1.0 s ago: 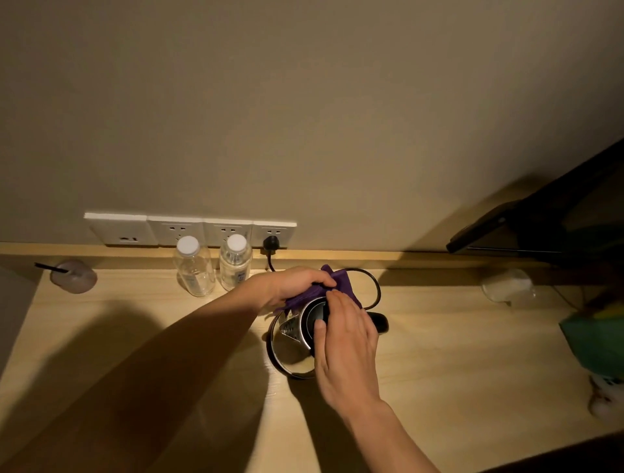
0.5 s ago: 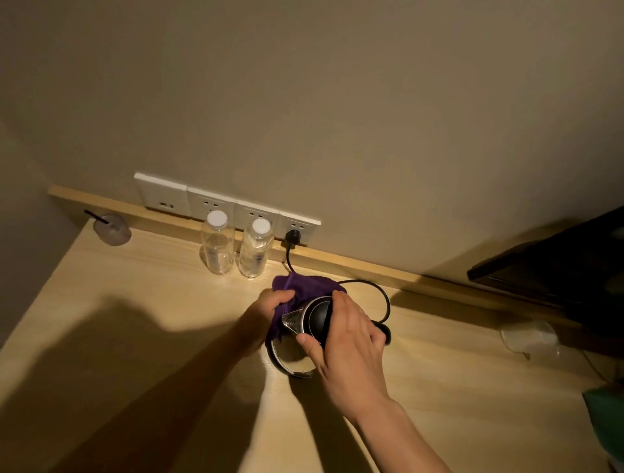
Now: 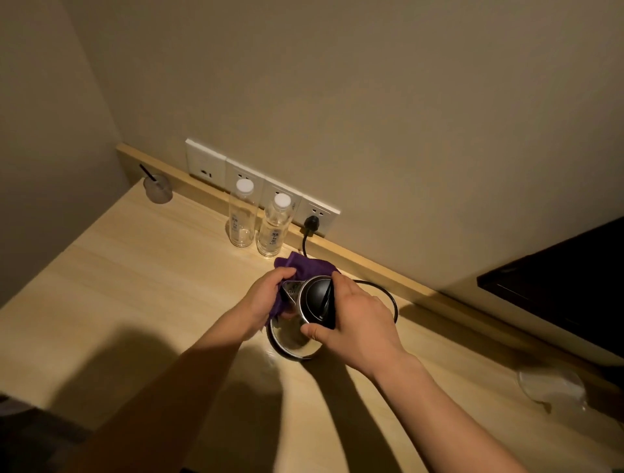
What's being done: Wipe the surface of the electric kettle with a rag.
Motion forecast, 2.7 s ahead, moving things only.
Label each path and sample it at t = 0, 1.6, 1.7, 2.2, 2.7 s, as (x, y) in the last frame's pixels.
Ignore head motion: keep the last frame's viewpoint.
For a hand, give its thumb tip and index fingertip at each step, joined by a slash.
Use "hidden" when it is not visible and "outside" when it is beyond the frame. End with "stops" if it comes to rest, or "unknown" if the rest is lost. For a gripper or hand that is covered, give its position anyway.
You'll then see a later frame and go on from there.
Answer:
purple rag: (295, 273) (289, 284) (292, 275) (196, 291) (148, 261)
left hand: (291, 269)/(305, 279) (290, 278)/(294, 286) (290, 262)/(299, 269) (174, 255)/(209, 257) (125, 258)/(142, 234)
right hand: (300, 323)/(330, 265) (294, 300)/(339, 292) (290, 305)/(337, 291) (244, 265)/(277, 249) (183, 262)/(178, 251)

